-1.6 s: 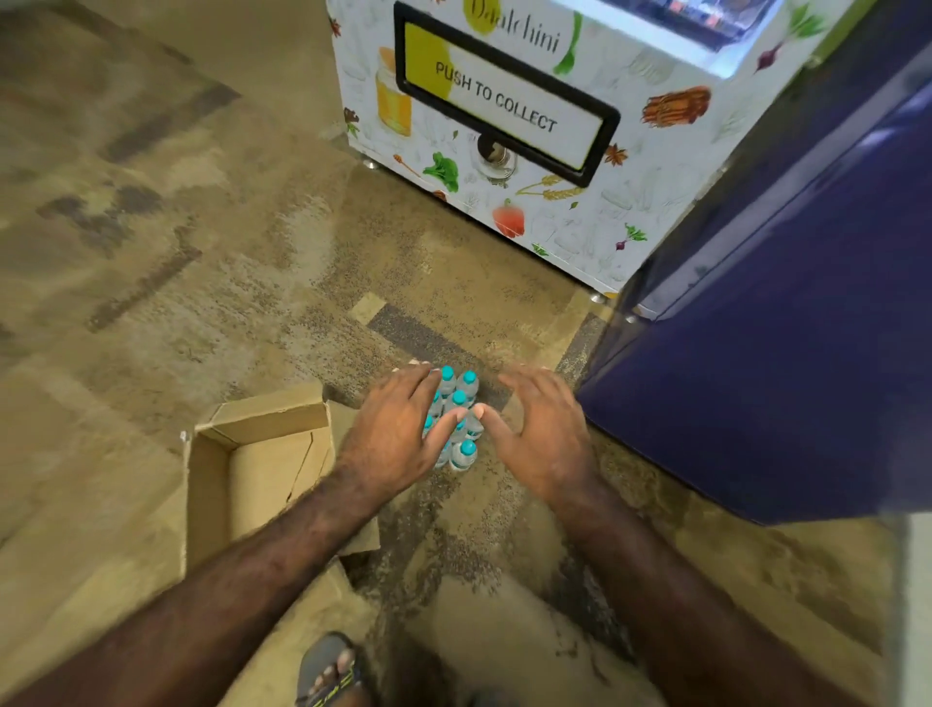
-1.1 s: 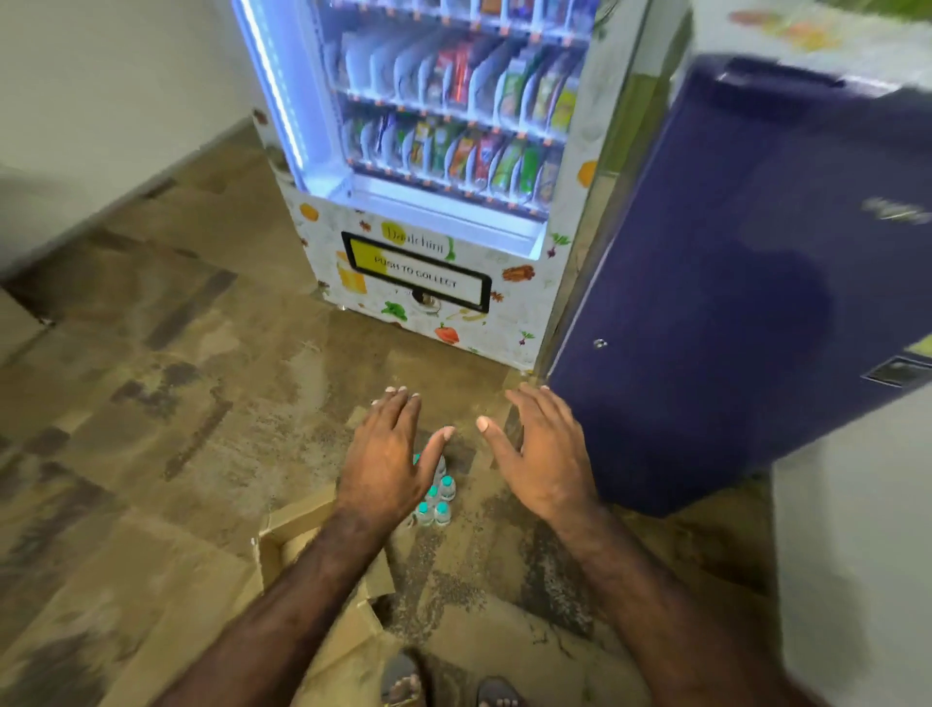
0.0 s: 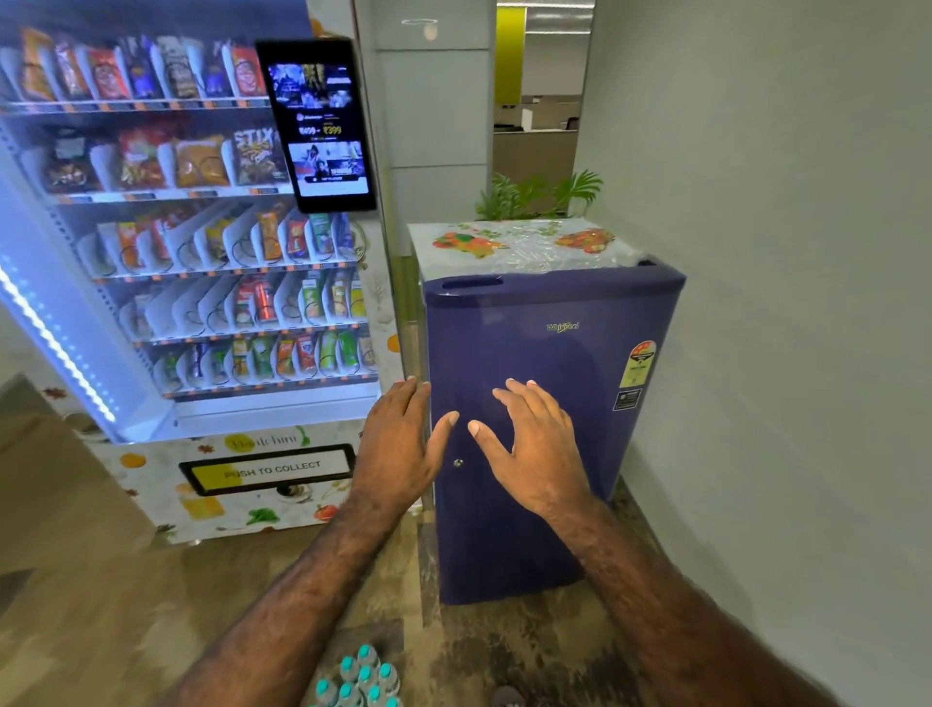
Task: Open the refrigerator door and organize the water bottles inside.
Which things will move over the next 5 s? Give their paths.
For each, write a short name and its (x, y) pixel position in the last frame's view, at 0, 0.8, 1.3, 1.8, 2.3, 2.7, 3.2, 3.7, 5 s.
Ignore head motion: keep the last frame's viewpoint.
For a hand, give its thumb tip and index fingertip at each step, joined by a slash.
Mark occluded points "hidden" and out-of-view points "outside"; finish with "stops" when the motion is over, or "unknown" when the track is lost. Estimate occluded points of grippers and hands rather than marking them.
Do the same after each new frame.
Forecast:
purple refrigerator door: (536, 430) (536, 430) (551, 399) (542, 420) (539, 451) (558, 478) (606, 491) (669, 506) (711, 482)
left hand: (450, 415)/(421, 386) (479, 290)/(454, 273) (464, 283)/(455, 273) (466, 287)/(457, 283) (480, 322)/(481, 311) (530, 354)/(535, 344) (631, 368)/(647, 350) (757, 376)/(791, 354) (890, 370)/(920, 328)
right hand: (477, 421)/(499, 388) (485, 294)/(500, 268) (485, 297)/(498, 274) (486, 300)/(496, 286) (523, 327)/(532, 296) (548, 343)/(569, 326) (648, 376)/(662, 345) (806, 402)/(813, 365) outside

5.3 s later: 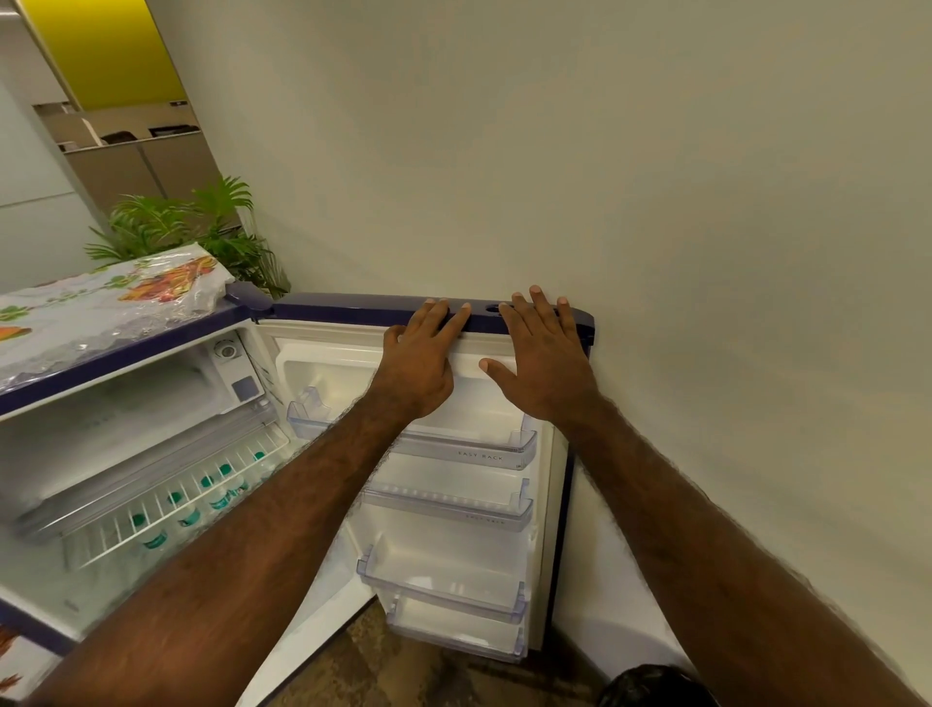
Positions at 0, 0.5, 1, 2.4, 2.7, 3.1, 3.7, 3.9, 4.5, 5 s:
purple refrigerator door: (437, 474) (449, 466) (386, 548) stops
left hand: (453, 357)/(460, 304) (462, 356)/(464, 303) (398, 456)/(378, 410) (153, 589)/(128, 574) (178, 589)/(159, 577) (200, 595)/(181, 588) (218, 588)/(198, 583) stops
right hand: (483, 357)/(508, 303) (485, 357)/(511, 298) (422, 450)/(447, 381) (196, 564)/(203, 522) (210, 571)/(218, 537) (218, 578)/(223, 546) (225, 573)/(230, 548) stops

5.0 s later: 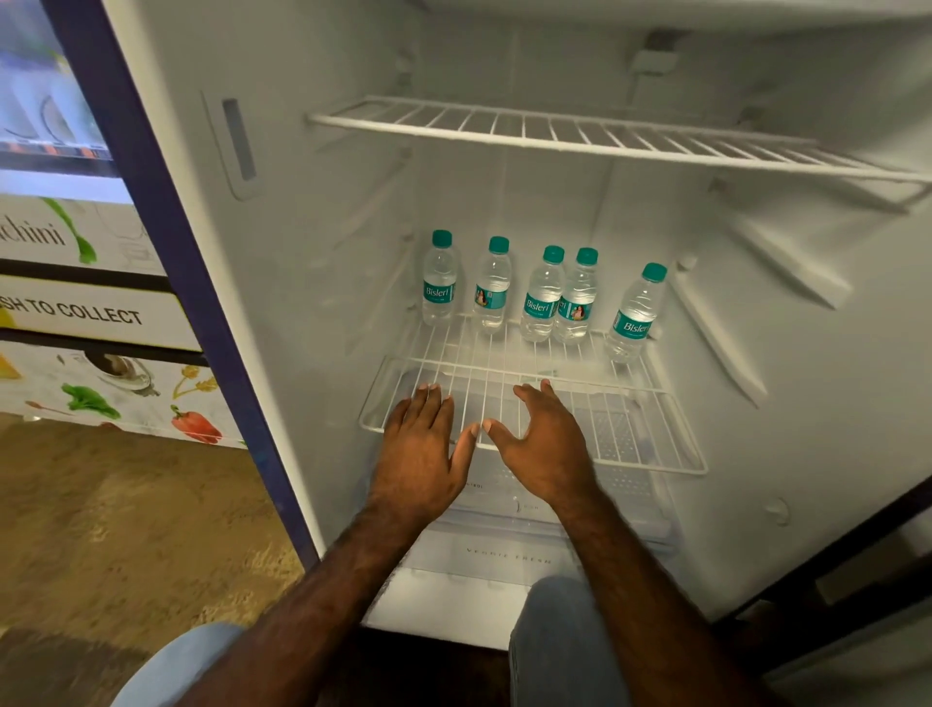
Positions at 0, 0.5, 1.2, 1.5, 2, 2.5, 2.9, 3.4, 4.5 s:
teal-capped water bottle: (438, 280) (438, 280) (439, 278) (444, 294) (426, 341) (419, 365) (442, 373) (414, 364) (414, 368)
teal-capped water bottle: (492, 286) (492, 286) (492, 284) (490, 298) (498, 338) (483, 376) (495, 372) (494, 372) (486, 371)
left hand: (470, 426)/(446, 398) (460, 314)/(442, 303) (455, 297)/(431, 282) (454, 313)/(434, 302) (438, 363)/(417, 342) (431, 387)/(407, 356) (450, 409)/(426, 372) (436, 405)/(401, 373) (428, 407)/(401, 366)
right hand: (486, 419)/(519, 385) (473, 314)/(502, 297) (475, 298)/(505, 284) (475, 311)/(503, 298) (479, 357)/(515, 330) (468, 395)/(502, 358) (479, 393)/(510, 361) (477, 395)/(512, 361) (474, 406)/(506, 366)

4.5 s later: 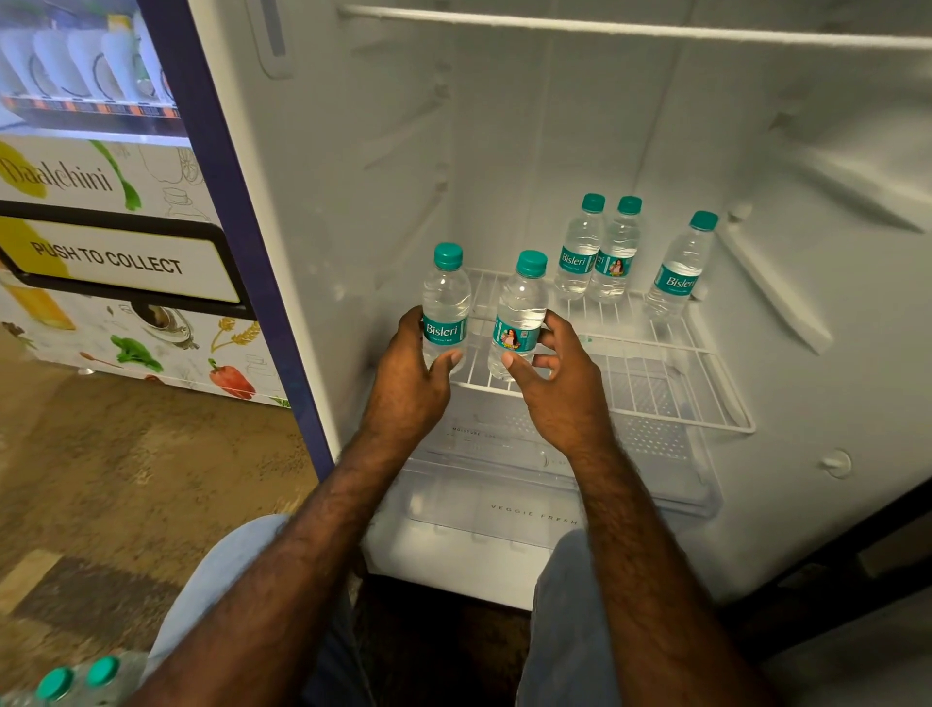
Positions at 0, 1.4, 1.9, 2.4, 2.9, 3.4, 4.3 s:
left hand: (457, 352)/(431, 310) (454, 362)/(421, 302) (453, 365)/(404, 302) (441, 401)/(410, 349) (486, 454)/(451, 404) (489, 437)/(448, 390) (487, 438)/(452, 393)
right hand: (505, 351)/(539, 313) (505, 352)/(539, 312) (506, 351)/(539, 315) (504, 351)/(538, 314) (492, 356)/(531, 315) (489, 364)/(533, 322) (496, 349)/(528, 308)

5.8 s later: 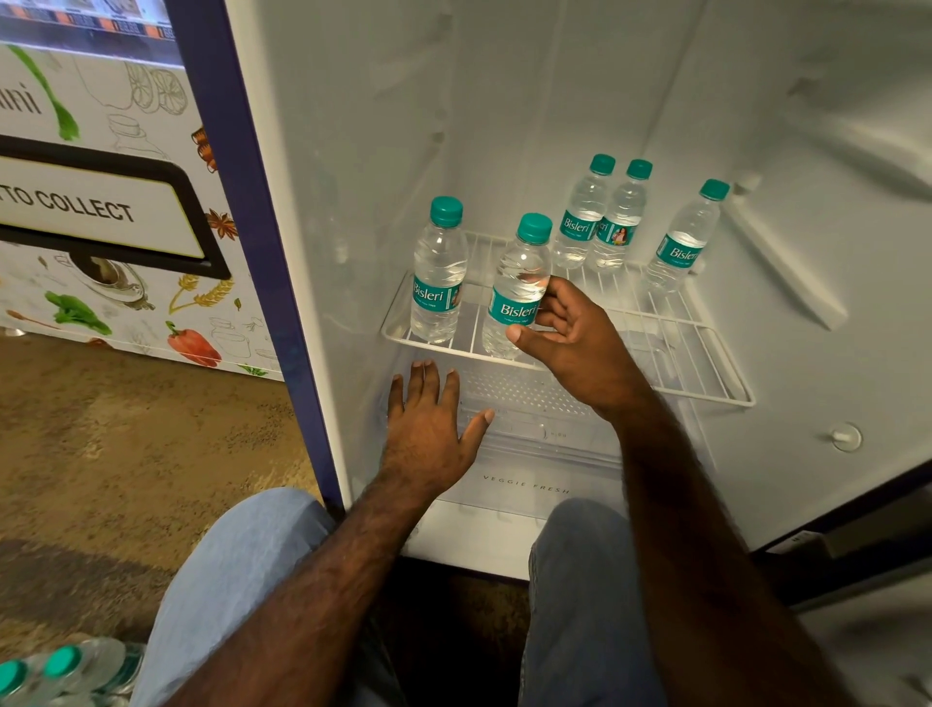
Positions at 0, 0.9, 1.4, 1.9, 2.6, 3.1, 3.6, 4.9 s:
teal-capped water bottle: (582, 213) (582, 213) (585, 204) (592, 214) (593, 296) (585, 301) stops
teal-capped water bottle: (620, 217) (620, 217) (620, 217) (620, 217) (620, 217) (620, 217) (620, 217) (654, 238)
right hand: (508, 331)/(524, 282) (598, 239)/(613, 234) (560, 199)/(606, 207) (571, 210)/(609, 220) (567, 296)/(609, 290) (558, 329)/(602, 302) (663, 266)/(642, 286) (637, 260)/(661, 250)

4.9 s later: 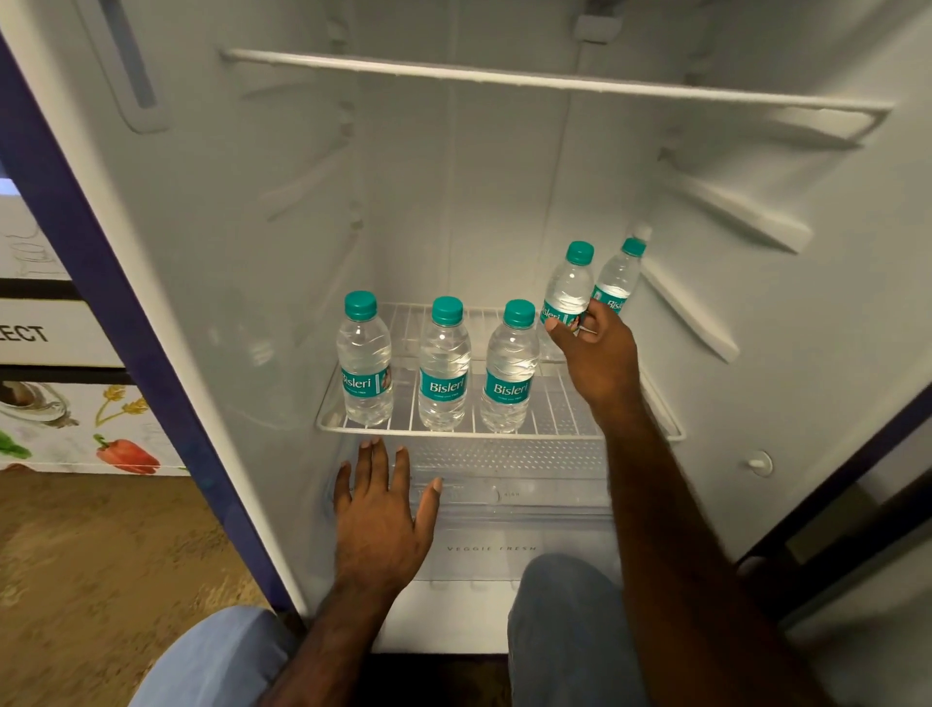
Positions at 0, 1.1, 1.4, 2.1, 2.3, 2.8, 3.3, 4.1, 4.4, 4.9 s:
teal-capped water bottle: (566, 296) (580, 372) stops
teal-capped water bottle: (616, 284) (616, 284) (616, 284) (616, 284) (616, 284) (615, 287) (622, 307) (639, 368) stops
right hand: (553, 319)/(575, 305) (575, 395)/(586, 357) (567, 391)/(592, 356) (572, 390)/(583, 356) (640, 340)/(613, 340) (594, 297)/(620, 299) (598, 326)/(625, 317) (620, 387)/(661, 368) (614, 399)/(661, 371) (617, 402)/(665, 373)

